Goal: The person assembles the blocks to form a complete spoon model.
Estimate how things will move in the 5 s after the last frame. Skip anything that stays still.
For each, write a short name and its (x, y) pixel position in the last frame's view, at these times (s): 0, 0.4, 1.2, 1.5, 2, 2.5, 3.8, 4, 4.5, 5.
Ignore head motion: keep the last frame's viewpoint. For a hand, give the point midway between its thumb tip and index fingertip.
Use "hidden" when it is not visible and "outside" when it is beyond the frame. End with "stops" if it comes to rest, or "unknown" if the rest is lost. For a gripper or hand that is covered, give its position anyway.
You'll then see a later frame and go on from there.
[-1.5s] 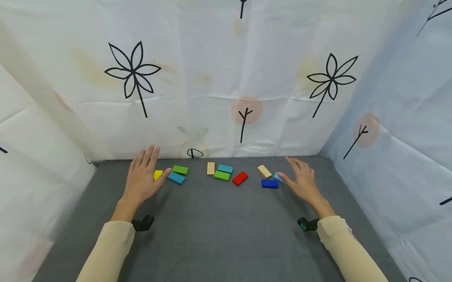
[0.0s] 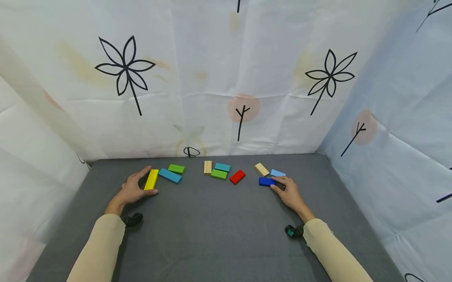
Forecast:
long yellow block: (151, 179) (151, 180) (152, 181) (152, 182) (165, 183) (201, 193) (223, 198) stops
left hand: (152, 179) (152, 182) (150, 183) (150, 183) (162, 184) (201, 195) (223, 200) stops

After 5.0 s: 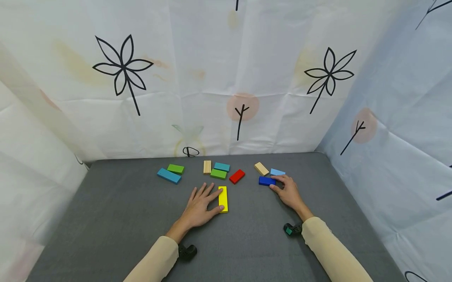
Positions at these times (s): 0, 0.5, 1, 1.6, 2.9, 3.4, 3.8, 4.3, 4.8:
dark blue block: (267, 181) (251, 179) (226, 182) stops
right hand: (270, 182) (254, 181) (228, 183) (224, 182) (225, 183) (225, 183) (225, 184) (225, 184) (230, 180)

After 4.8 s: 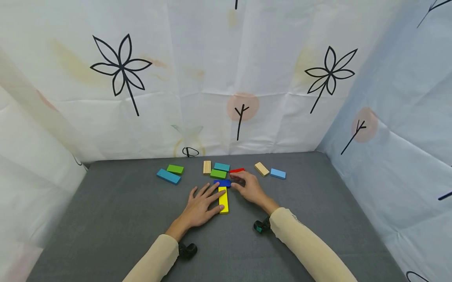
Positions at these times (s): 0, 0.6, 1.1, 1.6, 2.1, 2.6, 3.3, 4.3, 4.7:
light blue block: (278, 174) (278, 174) (278, 173) (277, 174) (277, 175) (275, 176) (269, 180) (232, 221) (229, 224)
right hand: (230, 180) (267, 171) (279, 174) (278, 177) (278, 178) (274, 176) (269, 181) (229, 222) (227, 226)

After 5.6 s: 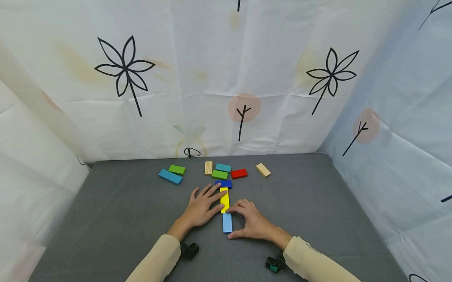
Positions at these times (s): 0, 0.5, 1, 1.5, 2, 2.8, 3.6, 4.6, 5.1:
plain wooden block: (263, 170) (263, 170) (263, 170) (263, 170) (263, 170) (263, 170) (260, 177) (232, 231) (227, 240)
right hand: (225, 226) (224, 226) (225, 226) (232, 220) (245, 197) (261, 172) (259, 177) (228, 233) (224, 243)

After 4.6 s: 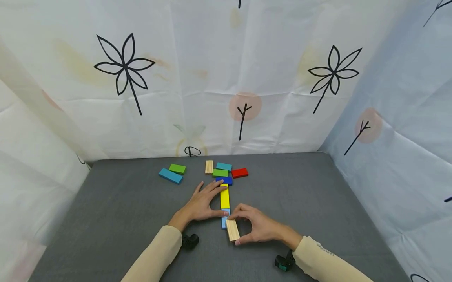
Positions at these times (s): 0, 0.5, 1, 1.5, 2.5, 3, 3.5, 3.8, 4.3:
plain wooden block: (232, 230) (228, 239) stops
red block: (239, 172) (239, 172) (239, 172) (239, 172) (239, 172) (239, 172) (243, 171) (245, 170) (252, 170)
right hand: (229, 232) (224, 242) (223, 244) (223, 244) (226, 232) (232, 181) (225, 176) (224, 177) (231, 177)

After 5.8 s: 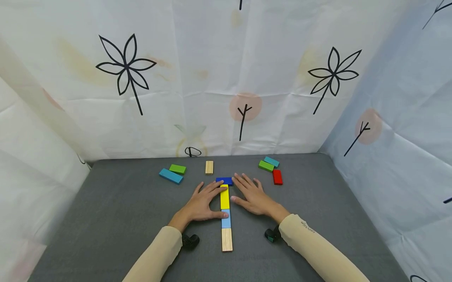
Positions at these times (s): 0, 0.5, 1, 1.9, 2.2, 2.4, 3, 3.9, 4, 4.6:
plain wooden block: (209, 168) (209, 168) (209, 168) (209, 168) (209, 168) (210, 167) (206, 167) (188, 166) stops

